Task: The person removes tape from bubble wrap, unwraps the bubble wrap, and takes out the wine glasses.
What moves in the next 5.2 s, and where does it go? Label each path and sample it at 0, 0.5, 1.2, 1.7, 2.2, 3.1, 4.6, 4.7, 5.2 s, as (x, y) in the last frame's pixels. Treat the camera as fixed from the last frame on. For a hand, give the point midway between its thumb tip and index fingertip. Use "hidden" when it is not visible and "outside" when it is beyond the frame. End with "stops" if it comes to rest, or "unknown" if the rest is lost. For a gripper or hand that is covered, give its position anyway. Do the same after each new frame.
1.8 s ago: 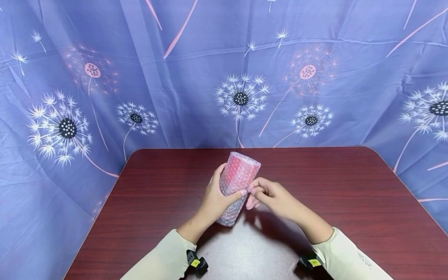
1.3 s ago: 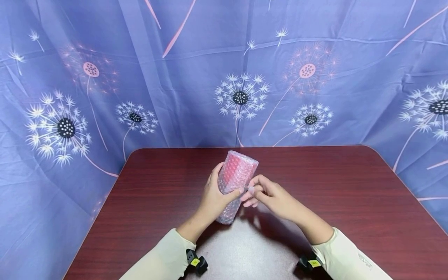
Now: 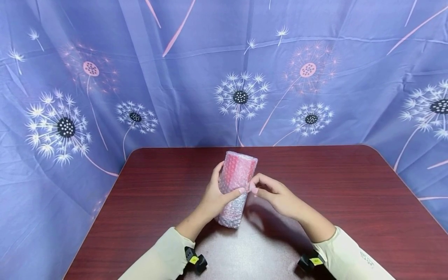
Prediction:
piece of clear tape: (250, 187) (250, 189) (249, 191) (253, 188) (255, 184) (257, 179) (260, 177) stops
right hand: (254, 191) (253, 193) (253, 195) (255, 189) (255, 184) (260, 181) (260, 178) stops

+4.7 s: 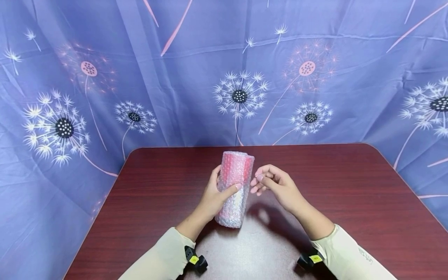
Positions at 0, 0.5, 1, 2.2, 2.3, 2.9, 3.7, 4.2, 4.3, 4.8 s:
bubble-wrapped red wine glass: (234, 189) (236, 191) (237, 191) (240, 204) (238, 205) (229, 207) (223, 207) (225, 207) (226, 206) (227, 204)
left hand: (234, 174) (236, 175) (236, 176) (230, 181) (228, 181) (210, 185) (210, 197) (212, 198) (213, 198) (216, 197)
right hand: (259, 177) (260, 176) (258, 176) (236, 177) (231, 177) (212, 184) (208, 189) (213, 191) stops

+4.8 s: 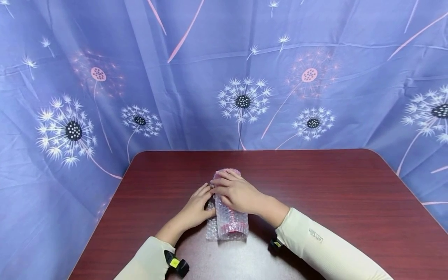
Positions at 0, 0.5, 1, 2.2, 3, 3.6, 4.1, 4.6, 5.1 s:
bubble-wrapped red wine glass: (230, 207) (232, 206) (234, 207) (236, 206) (238, 206) (240, 206) (242, 206) stops
right hand: (218, 194) (220, 194) (223, 194) (227, 192) (230, 192) (232, 193) (234, 193) stops

